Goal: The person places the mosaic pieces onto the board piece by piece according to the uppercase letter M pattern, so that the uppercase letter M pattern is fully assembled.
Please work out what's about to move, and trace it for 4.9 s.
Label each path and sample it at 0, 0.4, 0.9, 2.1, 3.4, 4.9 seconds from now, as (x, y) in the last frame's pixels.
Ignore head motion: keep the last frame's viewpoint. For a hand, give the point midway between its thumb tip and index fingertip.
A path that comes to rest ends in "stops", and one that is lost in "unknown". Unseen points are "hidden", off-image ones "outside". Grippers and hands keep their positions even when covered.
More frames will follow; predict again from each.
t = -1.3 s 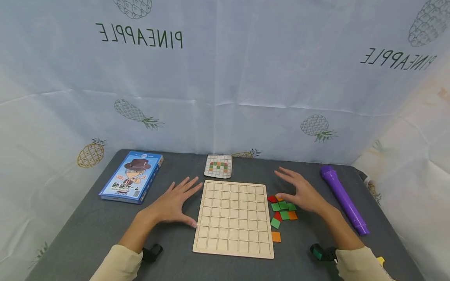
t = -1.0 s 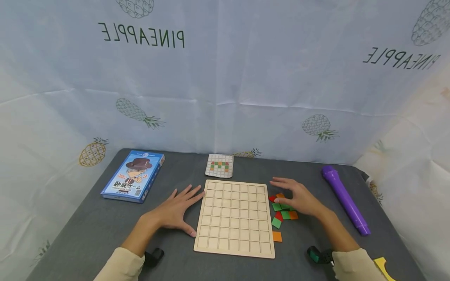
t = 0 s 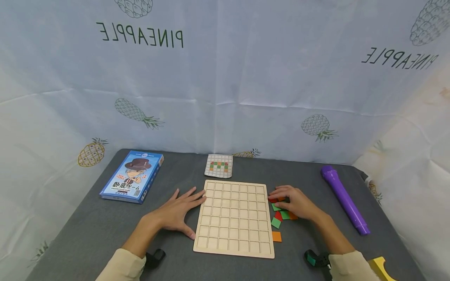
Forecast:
red quarter-circle tile: (273, 201) (272, 201) (273, 201) (273, 195) (241, 200) (217, 203)
right hand: (273, 203) (274, 204) (274, 204) (272, 197) (240, 206) (218, 208)

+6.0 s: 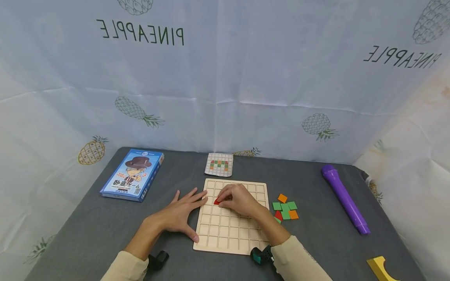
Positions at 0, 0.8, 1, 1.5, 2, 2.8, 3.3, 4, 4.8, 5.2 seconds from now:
right hand: (217, 206) (217, 206) (217, 206) (217, 206) (217, 205) (220, 201) (231, 200) (260, 193) (278, 203) (277, 210)

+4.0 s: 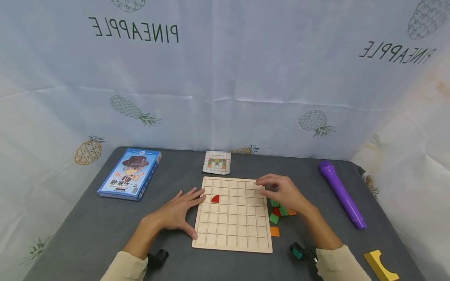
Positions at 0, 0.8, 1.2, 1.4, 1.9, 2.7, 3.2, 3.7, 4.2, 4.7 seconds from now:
green square tile: (274, 203) (274, 203) (274, 203) (274, 203) (274, 204) (275, 207) (274, 206) (268, 201) (250, 198) (232, 197)
right hand: (258, 191) (276, 200) (275, 207) (275, 209) (275, 211) (276, 212) (275, 212) (268, 205) (251, 202) (232, 202)

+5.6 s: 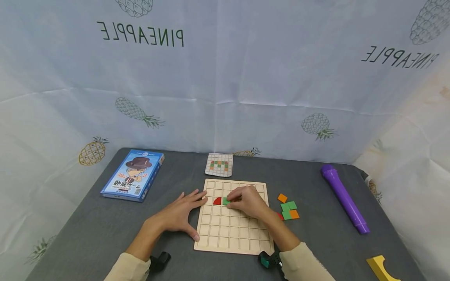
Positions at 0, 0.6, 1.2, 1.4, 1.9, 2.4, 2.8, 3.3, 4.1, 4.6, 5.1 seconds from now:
right hand: (225, 206) (225, 206) (225, 207) (226, 206) (227, 204) (242, 199) (264, 199) (283, 196) (280, 200) (282, 203) (283, 204)

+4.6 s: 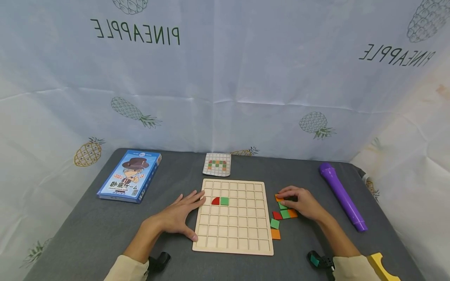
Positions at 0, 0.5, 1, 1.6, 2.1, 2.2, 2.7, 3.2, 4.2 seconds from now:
orange square tile: (279, 198) (280, 198) (280, 197) (270, 194) (250, 195) (246, 196) (235, 200) stops
right hand: (280, 202) (281, 203) (281, 202) (270, 197) (251, 198) (246, 198) (234, 202) (232, 205) (232, 205)

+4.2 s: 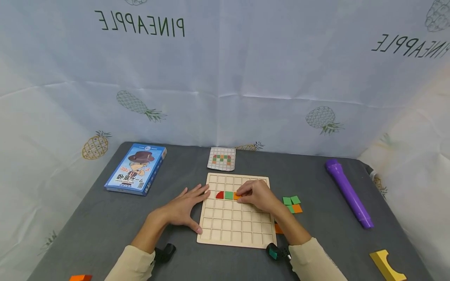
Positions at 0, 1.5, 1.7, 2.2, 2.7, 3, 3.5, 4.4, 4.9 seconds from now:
green square tile: (295, 200) (295, 200) (295, 200) (295, 200) (295, 200) (296, 201) (296, 201) (273, 193) (254, 195)
right hand: (236, 200) (274, 194) (285, 194) (295, 202) (295, 203) (295, 203) (296, 204) (274, 196) (255, 198)

